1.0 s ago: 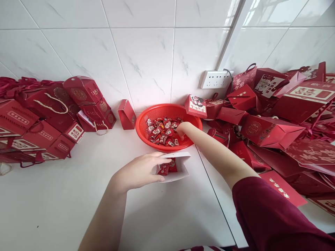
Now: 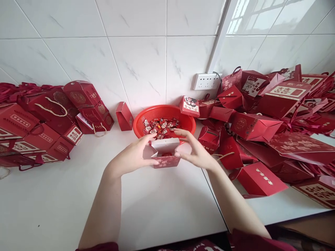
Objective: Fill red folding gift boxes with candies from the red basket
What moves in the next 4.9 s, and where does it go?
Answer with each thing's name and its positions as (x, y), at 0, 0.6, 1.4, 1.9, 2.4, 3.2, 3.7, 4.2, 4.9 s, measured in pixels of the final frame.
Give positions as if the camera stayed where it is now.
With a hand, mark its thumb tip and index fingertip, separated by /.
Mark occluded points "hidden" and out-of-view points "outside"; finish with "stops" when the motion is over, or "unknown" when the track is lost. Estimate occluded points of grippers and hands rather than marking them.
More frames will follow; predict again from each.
red floral gift box with gold characters: (166, 153) (174, 166) (175, 165) (172, 170) (140, 152) (112, 136) (112, 127) (113, 119) (113, 119)
left hand: (160, 157)/(158, 135) (164, 158)/(169, 155) (169, 155)/(162, 164) (169, 160)/(161, 167) unknown
right hand: (176, 151)/(175, 133) (181, 160)/(177, 157) (183, 157)/(178, 155) (182, 160)/(176, 158) (172, 171)/(167, 173) (170, 174)/(167, 178) (168, 175)/(165, 177) (168, 175)/(165, 178) (218, 139)/(218, 136)

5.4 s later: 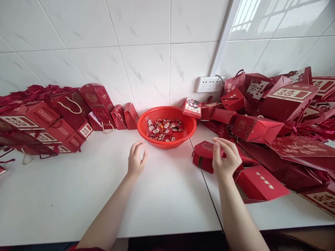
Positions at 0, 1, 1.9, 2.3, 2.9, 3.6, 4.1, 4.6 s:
red handled gift box with white lining: (205, 156) (165, 159) (163, 171) (168, 168) (169, 163) (168, 169) (169, 171) (168, 166)
left hand: (145, 149)/(147, 143) (163, 163)/(161, 148) (164, 172)/(168, 158) (159, 160)/(159, 165) (148, 156)/(148, 162) (169, 173)/(158, 162) (169, 171)/(166, 175) (160, 162)/(146, 170)
right hand: (216, 143)/(214, 138) (177, 159)/(177, 152) (166, 186)/(160, 169) (172, 168)/(174, 163) (181, 156)/(186, 160) (174, 162)/(181, 174) (178, 165)/(179, 175) (179, 164)/(181, 175)

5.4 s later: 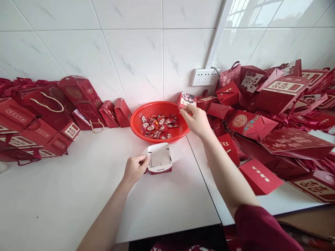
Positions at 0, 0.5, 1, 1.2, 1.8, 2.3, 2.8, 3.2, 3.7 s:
red handled gift box with white lining: (160, 159) (161, 159) (163, 161) (163, 161) (164, 160) stops
flat dark red candy packet: hidden hidden hidden hidden (161, 129) (167, 166) stops
left hand: (149, 158)/(140, 169) (150, 158)/(142, 168) (152, 161)/(144, 170) (152, 160)/(144, 170) (153, 160)/(144, 170) (155, 160)/(148, 171) stops
right hand: (182, 111)/(179, 113) (165, 119)/(166, 116) (156, 121)/(161, 127) (156, 130)/(153, 127) (163, 135)/(158, 128) (168, 152)/(162, 136) (165, 141)/(160, 141) (166, 142)/(158, 135) (160, 145)/(152, 144)

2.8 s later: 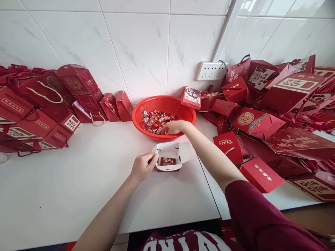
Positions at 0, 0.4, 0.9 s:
right hand: (167, 136)/(162, 136) (168, 138)/(160, 130) (162, 140)/(154, 139)

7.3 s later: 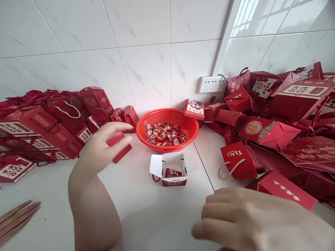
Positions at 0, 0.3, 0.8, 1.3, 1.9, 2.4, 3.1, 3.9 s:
plain red tapered gift box: (119, 146) (115, 144) (121, 137) (128, 125) (129, 125) (130, 122) stops
left hand: (128, 136)/(130, 126) (108, 144)/(100, 141) (117, 134)/(115, 136) (137, 138)/(125, 140) (139, 140)/(128, 141) (137, 142)/(121, 139) (157, 128)/(158, 127) (158, 117)/(156, 118)
right hand: outside (195, 194)/(185, 187) (194, 191)/(188, 185) (194, 184)/(185, 179) (193, 184)/(186, 176) (197, 176)/(190, 170) (186, 167)/(180, 168) (193, 150)/(190, 153)

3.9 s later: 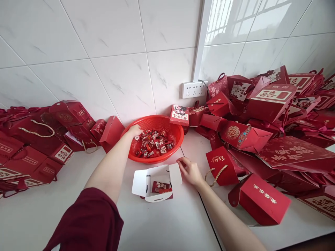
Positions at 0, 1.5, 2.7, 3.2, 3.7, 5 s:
red and white wrapped candies: hidden (140, 139) (149, 192) (168, 196) stops
left hand: (144, 127)/(143, 127) (147, 144)/(151, 137) (152, 185)/(154, 187) (157, 139)/(154, 135) (155, 130)/(153, 128) (156, 176)/(152, 162)

